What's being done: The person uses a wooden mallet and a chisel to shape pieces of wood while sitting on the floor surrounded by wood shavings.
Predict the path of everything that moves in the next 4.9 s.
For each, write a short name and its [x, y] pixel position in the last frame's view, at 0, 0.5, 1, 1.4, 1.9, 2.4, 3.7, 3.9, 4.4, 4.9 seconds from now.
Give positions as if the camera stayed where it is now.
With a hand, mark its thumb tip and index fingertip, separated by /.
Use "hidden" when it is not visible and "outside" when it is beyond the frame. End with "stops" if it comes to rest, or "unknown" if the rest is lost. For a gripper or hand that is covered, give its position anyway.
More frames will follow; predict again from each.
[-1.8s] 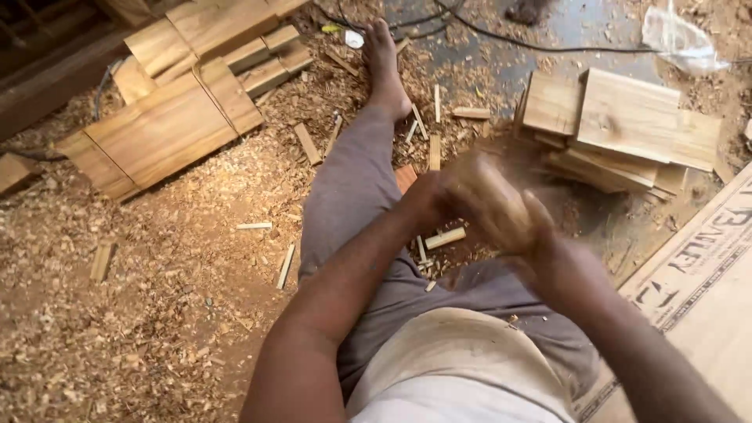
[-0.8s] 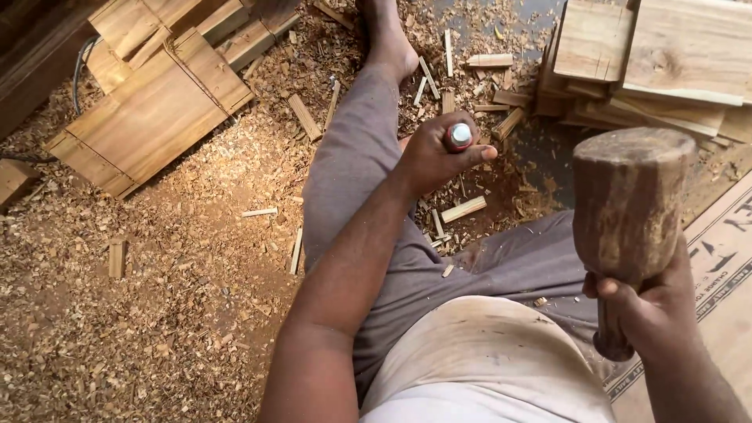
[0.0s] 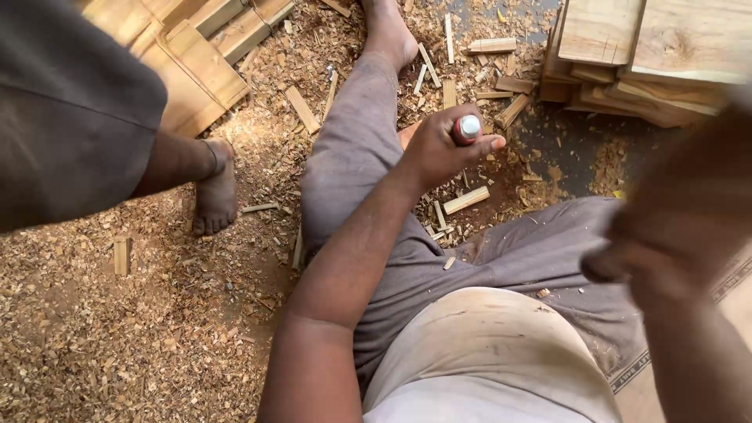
wooden mallet: [687, 200] [695, 229] [727, 280] [540, 178] [591, 237] [627, 211] [602, 176] [642, 194] [579, 221] [581, 226]
chisel with black and red handle: [466, 130] [468, 138] [468, 143] [442, 150] [493, 112] [486, 111] [484, 124] [487, 126] [448, 106] [442, 129]
left hand: [503, 146]/[476, 146] [501, 149]/[477, 148] [504, 158]/[474, 156] [472, 143]/[451, 151] [510, 132]/[505, 101] [509, 135]/[504, 105] [511, 148]/[503, 124] [512, 149]/[505, 125] [485, 123]/[466, 113] [482, 145]/[454, 140]
right hand: [590, 226]/[627, 184] [585, 217]/[606, 170] [562, 214]/[576, 149] [563, 237]/[581, 158] [572, 267]/[585, 247] [606, 257]/[621, 229] [585, 222]/[591, 208] [598, 223]/[605, 211] [570, 267]/[591, 225] [569, 260]/[590, 231]

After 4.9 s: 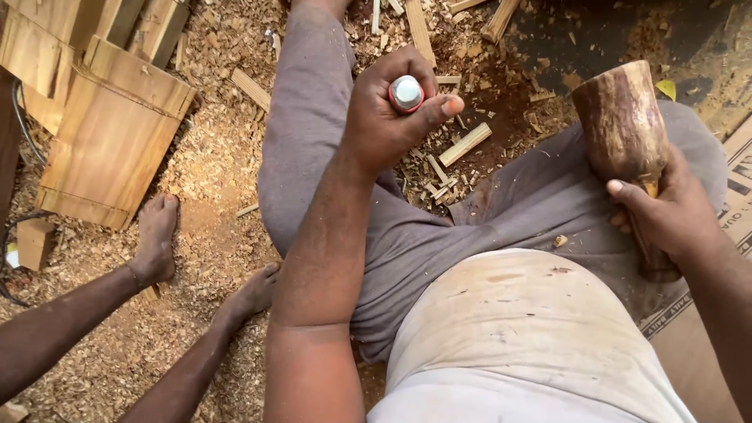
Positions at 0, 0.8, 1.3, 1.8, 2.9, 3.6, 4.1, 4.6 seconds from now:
wooden mallet: [625, 139] [625, 131] [737, 192] [525, 118] [609, 155] [610, 147] [611, 147] [464, 123]
chisel with black and red handle: [404, 95] [351, 68] [414, 94] [396, 80] [398, 63] [415, 77] [390, 103] hidden
left hand: [459, 105]/[424, 102] [398, 59]/[381, 63] [458, 90]/[450, 78] [439, 67]/[434, 63] [444, 70]/[428, 51] [450, 95]/[433, 82] [434, 110]/[413, 109] [423, 110]/[404, 116]
right hand: [612, 187]/[638, 141] [606, 181]/[653, 128] [673, 188]/[693, 139] [544, 190]/[574, 103] [601, 202]/[616, 178] [601, 198]/[618, 167] [601, 196]/[620, 169] [492, 189]/[514, 89]

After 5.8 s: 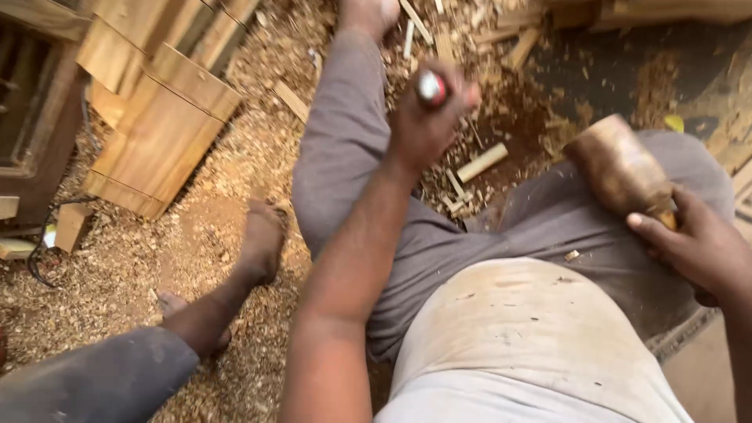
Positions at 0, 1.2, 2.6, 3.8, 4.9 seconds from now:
wooden mallet: [625, 176] [716, 152] [655, 124] [627, 133] [569, 139]
chisel with black and red handle: [430, 90] [507, 75] [500, 82] [462, 83] [527, 172]
left hand: [482, 96]/[462, 94] [536, 106]/[532, 60] [531, 106]/[522, 69] [502, 97]/[479, 81] [448, 149]/[440, 129]
right hand: [629, 219]/[648, 203] [673, 186]/[693, 153] [650, 165]/[643, 135] [616, 196]/[615, 164] [571, 211]/[568, 189]

